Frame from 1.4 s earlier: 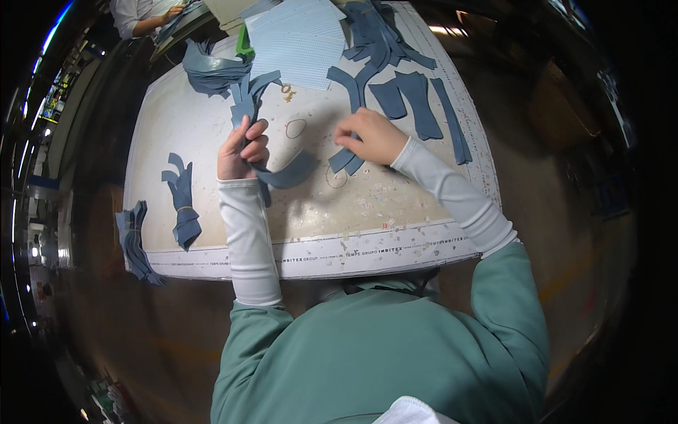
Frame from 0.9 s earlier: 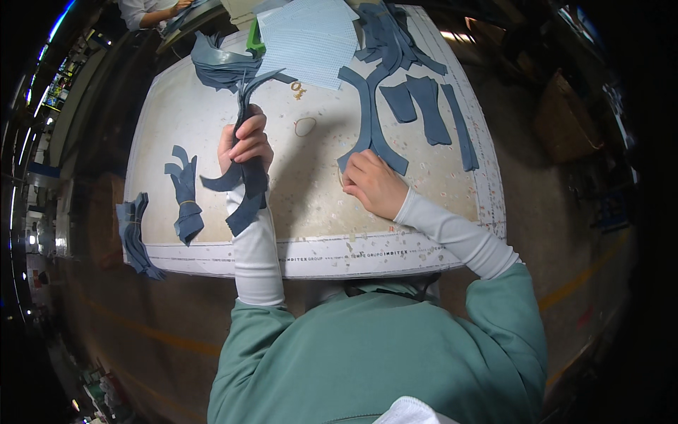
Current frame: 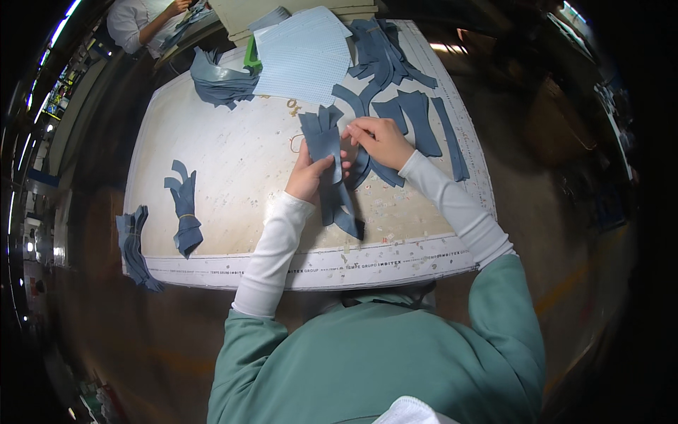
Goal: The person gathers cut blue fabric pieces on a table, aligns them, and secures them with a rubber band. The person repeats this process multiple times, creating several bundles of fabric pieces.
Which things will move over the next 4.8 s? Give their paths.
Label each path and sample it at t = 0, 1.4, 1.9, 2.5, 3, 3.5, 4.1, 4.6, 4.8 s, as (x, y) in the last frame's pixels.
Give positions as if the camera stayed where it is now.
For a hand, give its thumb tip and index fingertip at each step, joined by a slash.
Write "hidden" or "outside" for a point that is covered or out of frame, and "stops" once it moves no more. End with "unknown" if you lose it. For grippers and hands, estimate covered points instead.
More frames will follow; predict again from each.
bundle of blue fabric pieces: (328, 167) (331, 159) (326, 165) (351, 170) (313, 161) (353, 174) (326, 159) (353, 174) (331, 159)
yellow rubber band: hidden hidden hidden hidden hidden (377, 180) (386, 154) (358, 166) (364, 150)
left hand: (330, 157)/(324, 136) (285, 144)/(318, 133) (317, 147)/(321, 139) (344, 158)/(353, 153) (302, 145)/(316, 133) (349, 164)/(367, 161) (321, 155)/(334, 149) (348, 170)/(354, 175) (324, 149)/(333, 146)
right hand: (348, 133)/(349, 137) (328, 160)/(332, 145) (339, 146)/(336, 142) (370, 138)/(364, 127) (380, 150)/(377, 132) (396, 133)/(381, 129) (435, 126)/(386, 120) (374, 191)/(362, 183) (411, 139)/(380, 151)

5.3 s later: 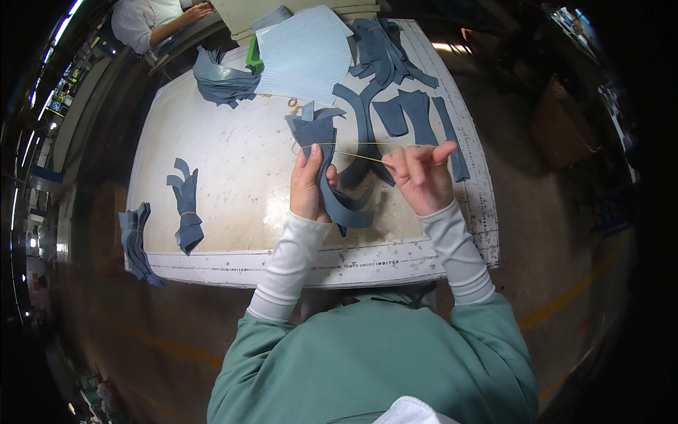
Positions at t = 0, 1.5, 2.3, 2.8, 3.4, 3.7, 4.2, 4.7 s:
bundle of blue fabric pieces: (322, 159) (382, 27) (376, 47) stops
bundle of blue fabric pieces: (188, 209) (188, 209) (185, 200) (195, 205) (362, 176) (342, 201) (335, 202) (319, 194)
yellow rubber band: (189, 213) (189, 213) (194, 204) (199, 198) (364, 166) (344, 192) (334, 197) hidden
left hand: (314, 145)/(322, 144) (311, 179)/(315, 175) (204, 205)/(184, 196) (183, 211)/(185, 194) (295, 213)/(305, 203) (340, 230)/(351, 192) (307, 173)/(345, 167) (304, 166)/(336, 167)
right hand: (451, 145)/(406, 139) (395, 21)/(394, 25) (391, 162)/(380, 157) (376, 182)/(363, 165) (364, 178)/(349, 179) (348, 198)/(336, 218) (347, 210)/(351, 206) (336, 221)/(336, 210)

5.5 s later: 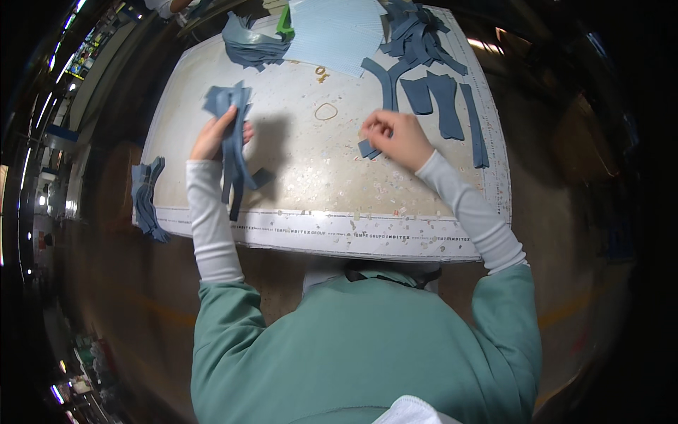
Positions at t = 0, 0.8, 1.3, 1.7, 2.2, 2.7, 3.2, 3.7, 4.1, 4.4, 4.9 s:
bundle of blue fabric pieces: (232, 138) (268, 134) (283, 139) (282, 135) hidden hidden hidden hidden hidden hidden hidden
curved blue fabric strip: hidden hidden hidden hidden (348, 178) (373, 179) (374, 180) (363, 178) stops
curved blue fabric strip: hidden hidden hidden hidden (347, 182) (375, 182) (375, 185) (368, 195) stops
narrow straight blue fabric strip: hidden hidden hidden hidden (345, 194) (348, 197) (268, 172) (243, 158) (375, 209) (364, 211) (353, 210)
left hand: (230, 107)/(238, 117) (274, 141)/(254, 136) (273, 131)/(270, 128) (276, 157)/(269, 154) (329, 166)/(336, 168) (306, 192)/(305, 182) (247, 180)/(243, 181) (231, 164)/(241, 169) (339, 199)/(343, 198) (296, 167)/(295, 166) (305, 102)/(286, 102)
right hand: (368, 136)/(365, 125) (381, 165)/(376, 159) (381, 174)/(375, 168) (380, 178)/(374, 172) (373, 181)/(360, 168) (427, 196)/(428, 180) (443, 197)/(437, 190) (409, 193)/(405, 188) (448, 179)/(445, 176) (420, 205)/(418, 201) (377, 220)/(375, 204)

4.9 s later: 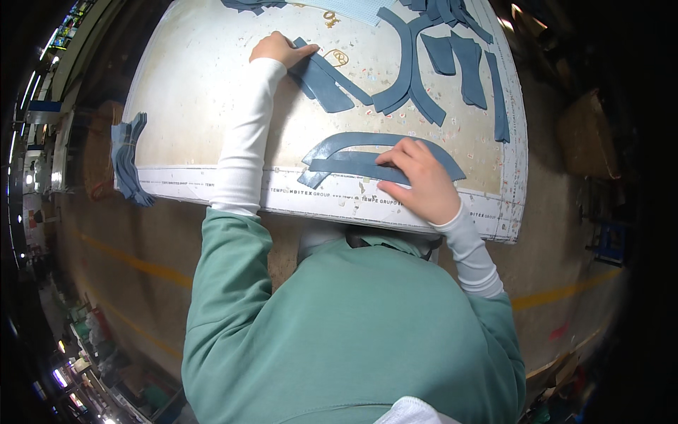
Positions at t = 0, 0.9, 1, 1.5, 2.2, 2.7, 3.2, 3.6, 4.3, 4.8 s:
narrow straight blue fabric strip: (360, 170) (439, 180) (456, 182) (393, 166) (403, 206) stops
narrow straight blue fabric strip: (335, 74) (358, 157) (372, 174) (389, 205) stops
long flared blue fabric panel: hidden hidden (313, 73) (313, 78) (311, 57) (411, 123) (413, 160) (411, 159) (442, 158) (442, 134)
long flared blue fabric panel: hidden hidden hidden hidden (329, 82) (424, 125) (419, 158) (415, 158) (425, 166) (425, 166)
short tapered blue fabric panel: hidden hidden hidden hidden hidden (313, 72) (309, 76) (310, 72) (305, 64) (393, 159)
short tapered blue fabric panel: hidden hidden hidden hidden hidden (313, 73) (309, 78) (309, 74) (305, 66) (391, 161)
left hand: (309, 48)/(286, 48) (346, 91)/(351, 88) (371, 113)/(372, 110) (296, 66)/(273, 45) (299, 41)/(291, 42) (394, 97)/(395, 88) (296, 72)/(282, 57) (301, 73)/(288, 67) (308, 58)/(307, 50) (353, 117)/(354, 99)
right hand: (389, 183)/(387, 165) (446, 197)/(448, 191) (459, 188)/(459, 180) (404, 180)/(396, 152) (485, 152)/(481, 141) (427, 144)/(421, 131) (426, 148)/(435, 118) (415, 145)/(423, 116) (457, 139)/(456, 123) (448, 148)/(449, 136)

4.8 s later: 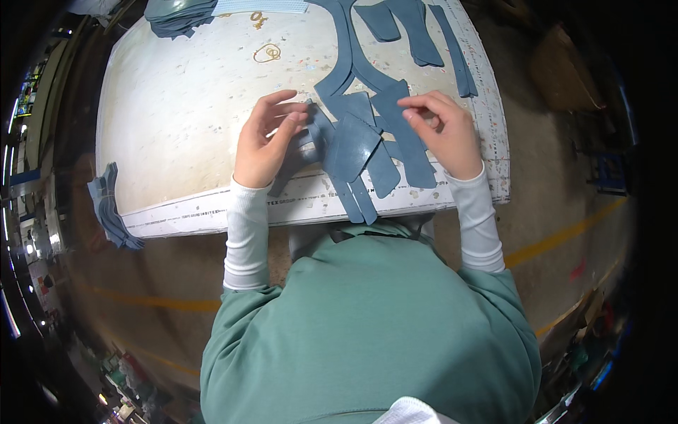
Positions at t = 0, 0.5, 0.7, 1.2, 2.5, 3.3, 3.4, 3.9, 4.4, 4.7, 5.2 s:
long flared blue fabric panel: (408, 138) (408, 138) (408, 138) (408, 138) (356, 125) (334, 137) (335, 143) (323, 123) (325, 125) (357, 130) (416, 25)
long flared blue fabric panel: (379, 159) (379, 159) (379, 159) (379, 159) (379, 159) (364, 145) (373, 136) (351, 137) (347, 134) (365, 129) (419, 27)
short tapered blue fabric panel: (352, 146) (351, 143) (345, 140) (392, 96) (324, 128) (302, 131) (302, 135) (300, 134) (309, 133) (325, 122) (324, 53)
short tapered blue fabric panel: (350, 148) (349, 146) (343, 142) (325, 136) (304, 139) (280, 141) (280, 145) (281, 145) (292, 145) (308, 131) (306, 52)
left hand: (298, 115)/(295, 95) (339, 153)/(324, 148) (335, 147)/(321, 147) (334, 144)/(336, 124) (345, 154)/(336, 127) (326, 154)/(325, 121) (325, 158)/(328, 120) (327, 162)/(321, 130) (339, 152)/(329, 126) (351, 139)/(344, 113) (328, 52)/(338, 45)
right hand: (409, 118)/(407, 105) (364, 149)/(366, 124) (371, 137)/(373, 103) (405, 115)/(402, 96) (370, 130)/(366, 97) (373, 139)/(376, 115) (382, 127)/(383, 111) (383, 130)/(376, 112) (372, 142)/(368, 109) (377, 123)/(380, 108) (421, 12)/(424, 3)

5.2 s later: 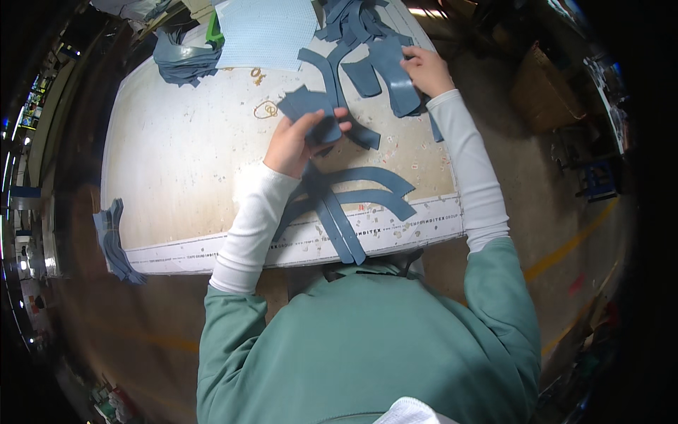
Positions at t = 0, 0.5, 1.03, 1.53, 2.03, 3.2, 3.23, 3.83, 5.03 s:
narrow straight blue fabric strip: (338, 215) (338, 215) (338, 215) (338, 215) (338, 215) (338, 215) (338, 215) (338, 215) (337, 187)
narrow straight blue fabric strip: (326, 218) (326, 218) (326, 218) (326, 218) (326, 218) (326, 218) (326, 218) (326, 218) (324, 191)
long flared blue fabric panel: (398, 78) (393, 80) (395, 73) (397, 60) stops
short tapered blue fabric panel: (316, 112) (324, 127) (334, 118) (357, 88) (359, 75) stops
short tapered blue fabric panel: (300, 112) (307, 122) (315, 118) (331, 113) (334, 113) (360, 72) (360, 72) (363, 76) (363, 76)
left hand: (319, 112)/(327, 104) (322, 125)/(332, 124) (328, 130)/(324, 122) (331, 126)/(327, 111) (331, 128)/(328, 114) (308, 125)/(302, 104) (309, 124)/(304, 102) (322, 108)/(317, 89) (305, 141)/(309, 137)
right hand: (400, 64)/(403, 54) (384, 73)/(400, 44) (393, 94)/(398, 62) (368, 83)/(370, 80) (350, 113)/(349, 91) (357, 81)/(363, 52) (358, 77)/(361, 49) (341, 103)/(341, 79) (330, 153)/(325, 143)

